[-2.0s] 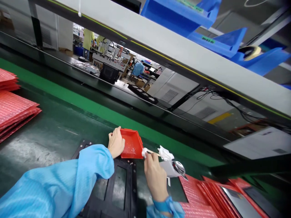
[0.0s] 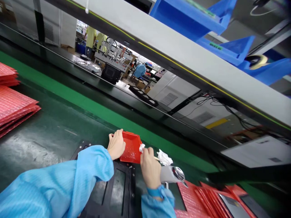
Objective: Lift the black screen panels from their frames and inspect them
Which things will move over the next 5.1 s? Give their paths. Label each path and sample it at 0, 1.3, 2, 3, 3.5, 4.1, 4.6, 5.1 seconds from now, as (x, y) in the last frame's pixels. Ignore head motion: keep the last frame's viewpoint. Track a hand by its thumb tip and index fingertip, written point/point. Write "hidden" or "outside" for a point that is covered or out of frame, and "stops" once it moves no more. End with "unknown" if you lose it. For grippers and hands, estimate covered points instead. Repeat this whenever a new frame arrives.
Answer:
small white wipe: (142, 147) (142, 153) (139, 138) (133, 136) (135, 135) (137, 136) (139, 136) (134, 137)
left hand: (122, 142)/(123, 129) (123, 143)/(123, 131) (122, 142)/(123, 130) (123, 143)/(123, 130) (123, 143)/(123, 130) (121, 141)/(123, 130) (121, 141)/(123, 129) (119, 140)/(119, 121)
right hand: (144, 152)/(143, 152) (146, 155)/(145, 155) (140, 141)/(141, 142) (136, 140)/(135, 140) (141, 137)/(138, 137) (141, 137)/(139, 138) (143, 137)/(141, 140) (138, 137)/(135, 138)

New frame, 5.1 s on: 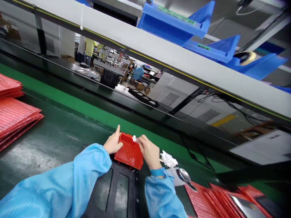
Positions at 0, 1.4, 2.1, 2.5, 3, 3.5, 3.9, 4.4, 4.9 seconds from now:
small red plastic bin: (129, 151) (130, 152) (129, 149) (130, 149) (126, 149) (125, 149) (125, 151) (129, 145) (127, 143)
small white wipe: (135, 139) (135, 139) (139, 139) (140, 139) (128, 135) (122, 132) (125, 134) (118, 142) (123, 156)
left hand: (120, 143)/(119, 124) (120, 144)/(119, 126) (119, 143)/(119, 128) (119, 143)/(119, 127) (118, 142)/(117, 127) (118, 142)/(117, 126) (119, 142)/(119, 126) (121, 125)/(119, 126) (124, 132)/(125, 124)
right hand: (139, 138)/(136, 140) (141, 140)/(139, 142) (144, 141)/(141, 143) (143, 140)/(140, 143) (133, 138)/(131, 138) (128, 134)/(126, 136) (131, 136)/(129, 138) (123, 143)/(120, 145) (130, 159)/(126, 159)

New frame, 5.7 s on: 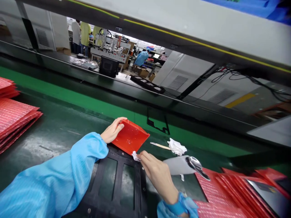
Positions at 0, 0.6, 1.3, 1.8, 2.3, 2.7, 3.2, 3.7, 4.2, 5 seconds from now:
small red plastic bin: (130, 137) (130, 137) (131, 133) (131, 133) (129, 130) (131, 131) (131, 131) (130, 131) (128, 129) (129, 128)
small white wipe: (135, 156) (135, 155) (115, 142) (113, 142) (116, 140) (115, 142) (114, 142) (114, 142) (115, 141) (117, 140)
left hand: (123, 124)/(126, 118) (122, 124)/(125, 119) (122, 123)/(124, 117) (122, 123)/(124, 117) (119, 119)/(121, 116) (122, 122)/(124, 117) (122, 122)/(123, 117) (121, 122)/(123, 117) (120, 119)/(121, 116) (120, 120)/(122, 116)
right hand: (142, 158)/(139, 160) (140, 157)/(137, 157) (121, 145)/(120, 148) (118, 142)/(116, 145) (122, 142)/(118, 141) (121, 143)/(119, 144) (119, 142)/(117, 143) (119, 143)/(117, 145) (119, 141)/(115, 140) (120, 140)/(117, 140)

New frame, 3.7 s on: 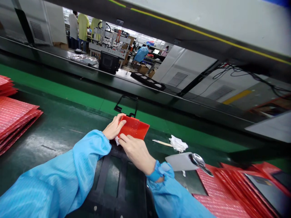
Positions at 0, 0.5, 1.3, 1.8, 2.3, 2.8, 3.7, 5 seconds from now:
small red plastic bin: (134, 130) (131, 127) (132, 127) (133, 128) (120, 117) (131, 127) (129, 131) (130, 131)
small white wipe: (117, 140) (119, 140) (120, 139) (118, 139) hidden hidden (140, 148) (137, 148)
right hand: (122, 142)/(121, 144) (124, 140)/(119, 139) (124, 139)/(121, 139) (122, 138)/(118, 137) unknown

